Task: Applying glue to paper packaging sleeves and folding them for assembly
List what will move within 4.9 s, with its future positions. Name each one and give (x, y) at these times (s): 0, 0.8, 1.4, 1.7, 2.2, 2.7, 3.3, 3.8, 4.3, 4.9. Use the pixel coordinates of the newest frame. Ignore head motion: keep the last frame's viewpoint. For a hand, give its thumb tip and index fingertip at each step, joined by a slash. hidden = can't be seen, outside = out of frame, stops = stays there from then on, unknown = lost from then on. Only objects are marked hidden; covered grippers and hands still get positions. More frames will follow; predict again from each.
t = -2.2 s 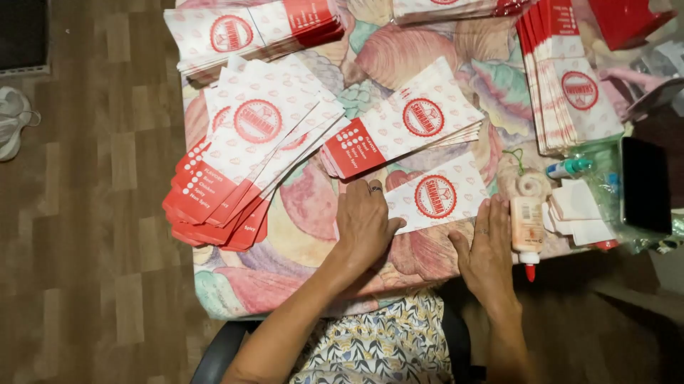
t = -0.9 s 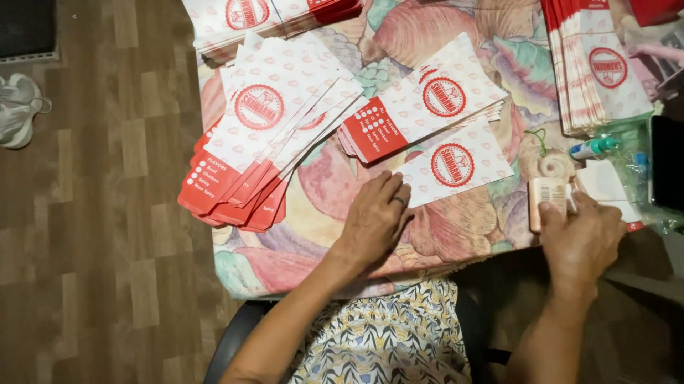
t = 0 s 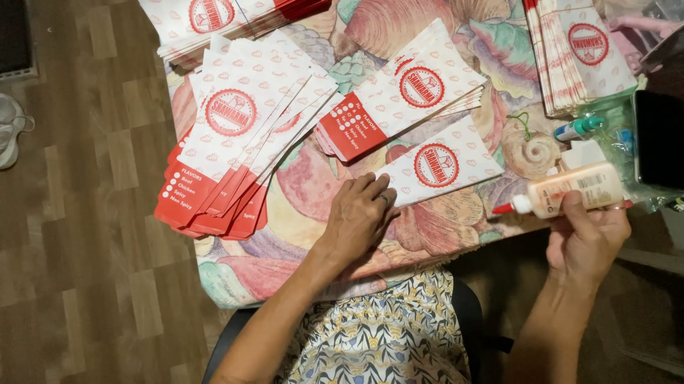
white glue bottle with red tip: (566, 192) (551, 174) (559, 171) (518, 179) (391, 210) (541, 192) (535, 185) stops
red and white paper sleeve: (419, 174) (419, 179) (420, 177) (418, 176) (419, 174) (417, 175) (420, 173) (415, 175) (412, 178) (405, 231)
left hand: (403, 208)/(385, 202) (378, 181)/(370, 191) (378, 180)/(372, 187) (379, 179)/(374, 187) (377, 178)/(375, 181) (399, 203)/(393, 188) (397, 219)/(397, 187) (428, 236)/(415, 187) (431, 251)/(418, 194) (381, 275)/(400, 239)
right hand: (569, 191)/(595, 168) (546, 173)/(582, 178) (557, 170)/(594, 170) (517, 180)/(548, 175) (388, 219)/(408, 202) (535, 178)/(555, 172) (428, 220)/(455, 169) (446, 204)/(482, 154) (448, 142)/(469, 114) (433, 130)/(413, 101)

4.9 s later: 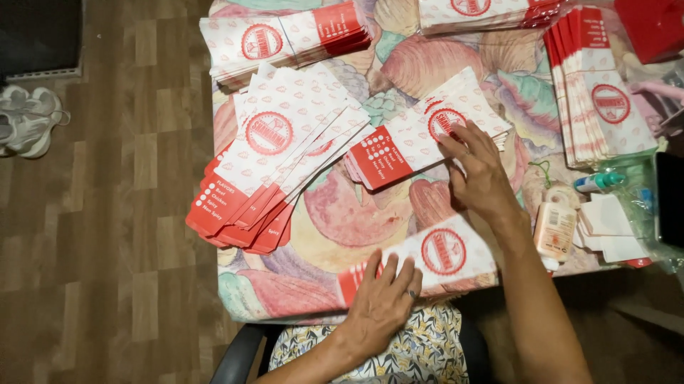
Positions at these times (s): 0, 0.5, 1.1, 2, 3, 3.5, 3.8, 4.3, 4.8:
white glue bottle with red tip: (555, 229) (555, 229) (551, 233) (554, 229) (497, 227) (561, 214) (578, 211) (544, 212) (420, 235)
red and white paper sleeve: (422, 261) (293, 172) (270, 158) stops
red and white paper sleeve: (423, 135) (436, 200) (434, 204) (434, 204) (438, 206) (438, 207) (439, 208) (438, 206) (437, 202)
left hand: (394, 302)/(417, 268) (265, 180)/(258, 162) (423, 249)/(412, 225) (401, 228)/(396, 235) (404, 218)/(394, 217) (400, 214)/(390, 217) (400, 214)/(388, 218) (401, 209)/(398, 213) (399, 210)/(397, 211)
right hand: (458, 166)/(442, 138) (447, 218)/(437, 202) (539, 235)/(560, 225) (561, 231)/(586, 234) (492, 231)/(517, 226) (566, 213)/(588, 220) (586, 210)/(605, 215) (551, 212)/(571, 216) (422, 243)/(435, 228)

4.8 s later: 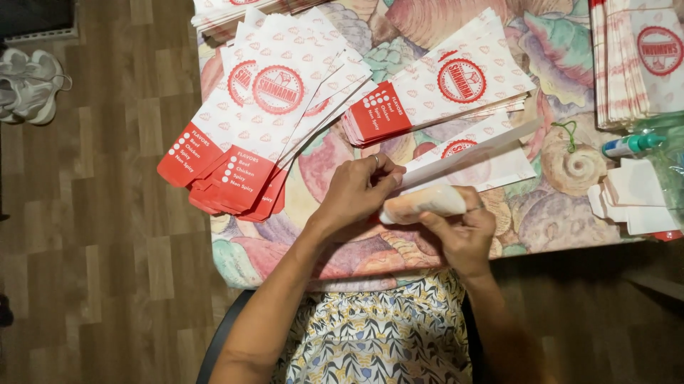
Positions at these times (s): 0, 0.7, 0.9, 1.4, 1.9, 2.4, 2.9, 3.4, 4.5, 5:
white glue bottle with red tip: (422, 205) (576, 206) (575, 202) (575, 202) (575, 202) (575, 202) (575, 202) (575, 202) (576, 206) (532, 200)
red and white paper sleeve: (444, 170) (427, 186) (425, 187) (423, 186) (427, 186) (427, 186) (423, 186) (399, 195) (236, 110) (236, 110)
red and white paper sleeve: (435, 93) (435, 93) (435, 93) (435, 93) (435, 93) (435, 93) (435, 93) (433, 87) (431, 181) (434, 181)
left hand: (400, 178)/(398, 179) (388, 224)/(387, 211) (377, 222)/(378, 212) (375, 219)/(376, 211) (375, 226)/(376, 220) (432, 200)/(425, 164) (399, 206)/(354, 185) (371, 211)/(368, 195) (407, 216)/(398, 204) (396, 188)/(386, 205)
right hand: (424, 214)/(439, 198) (590, 200)/(635, 189) (536, 197)/(536, 197) (482, 208)/(476, 200) (392, 198)/(393, 166) (464, 185)/(482, 148) (473, 168)/(499, 135) (461, 118)/(443, 93) (561, 205)/(579, 195) (521, 203)/(550, 190)

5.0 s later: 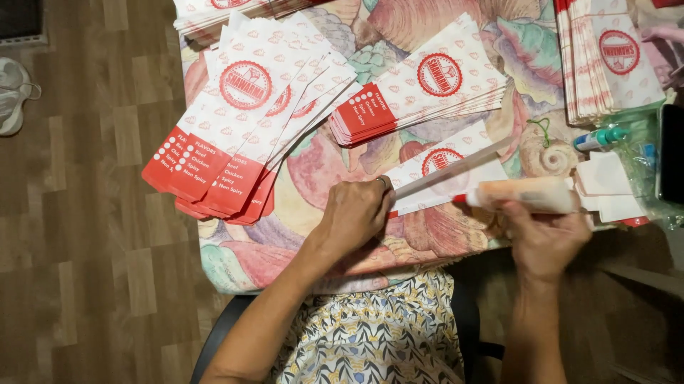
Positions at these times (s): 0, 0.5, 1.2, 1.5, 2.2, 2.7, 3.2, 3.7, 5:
white glue bottle with red tip: (518, 195) (563, 188) (581, 184) (556, 183) (404, 212) (563, 187) (558, 184) stops
left hand: (388, 189)/(379, 206) (386, 187)/(379, 199) (386, 188)/(377, 191) (387, 185)/(377, 194) (385, 183)/(381, 187) (390, 208)/(383, 213) (391, 211)/(388, 213) (384, 222)/(386, 219) (395, 200)/(388, 183)
right hand: (508, 199)/(534, 185) (552, 184)/(573, 175) (573, 179)/(605, 173) (550, 182)/(581, 170) (393, 225)/(411, 209) (579, 180)/(581, 175) (484, 197)/(485, 191) (463, 197)/(461, 197) (416, 200)/(429, 143)

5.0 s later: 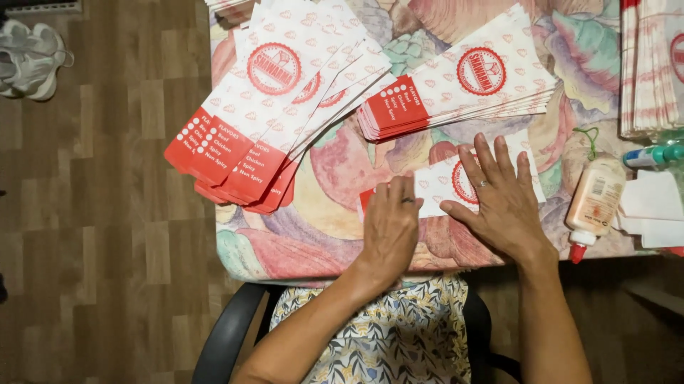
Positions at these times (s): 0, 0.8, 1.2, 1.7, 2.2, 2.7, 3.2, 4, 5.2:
white glue bottle with red tip: (594, 203) (594, 203) (594, 203) (594, 203) (594, 203) (594, 203) (591, 207) (538, 204) (486, 197)
red and white paper sleeve: (447, 187) (452, 187) (448, 187) (264, 104) (268, 92) stops
red and white paper sleeve: (454, 84) (454, 84) (454, 84) (454, 84) (459, 98) (454, 146) (458, 161) (454, 164) (452, 164)
left hand: (418, 203)/(413, 185) (412, 203)/(391, 174) (406, 206)/(386, 189) (263, 154)/(263, 144) (284, 157)/(263, 127) (373, 178)/(336, 203) (417, 199)/(411, 178) (400, 172)/(391, 178) (399, 166)/(394, 166)
right hand: (441, 204)/(462, 146) (429, 197)/(457, 149) (445, 224)/(484, 177) (491, 154)/(511, 122) (459, 132)/(448, 120) (460, 174)/(447, 170) (570, 227)/(605, 223) (523, 206)/(559, 194) (458, 206)/(480, 195)

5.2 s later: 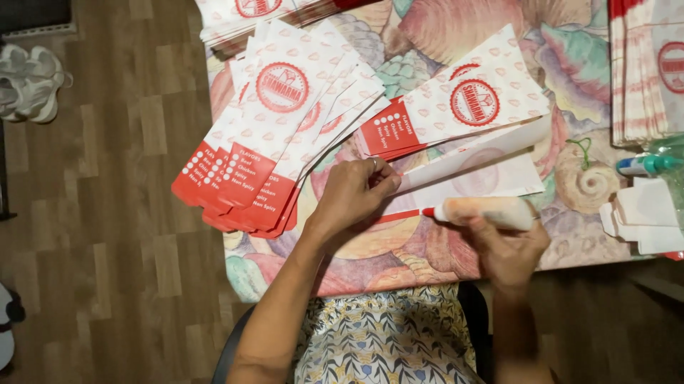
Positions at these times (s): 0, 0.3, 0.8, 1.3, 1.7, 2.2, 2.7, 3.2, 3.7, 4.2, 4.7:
white glue bottle with red tip: (483, 212) (432, 217) (580, 207) (591, 211) stops
red and white paper sleeve: (449, 179) (452, 178) (450, 181) (437, 190) (435, 188) (437, 184) (438, 185) (441, 184) (441, 188) (440, 186) (436, 192)
left hand: (397, 184)/(393, 183) (395, 180)/(391, 181) (405, 210)/(403, 206) (385, 219)/(387, 208) (383, 219)/(382, 209) (382, 217)/(383, 209) (389, 224)/(385, 215) (400, 199)/(398, 172) (432, 190)/(423, 160) (327, 235)/(334, 195) (395, 256)/(367, 198)
right hand: (456, 219)/(478, 207) (419, 227)/(439, 215) (596, 202)/(591, 189) (559, 206)/(559, 206) (489, 215)/(484, 207) (490, 208)/(487, 204) (440, 215)/(444, 204) (424, 201)/(440, 160) (463, 169)/(499, 139) (472, 170)/(505, 136) (440, 227)/(468, 181)

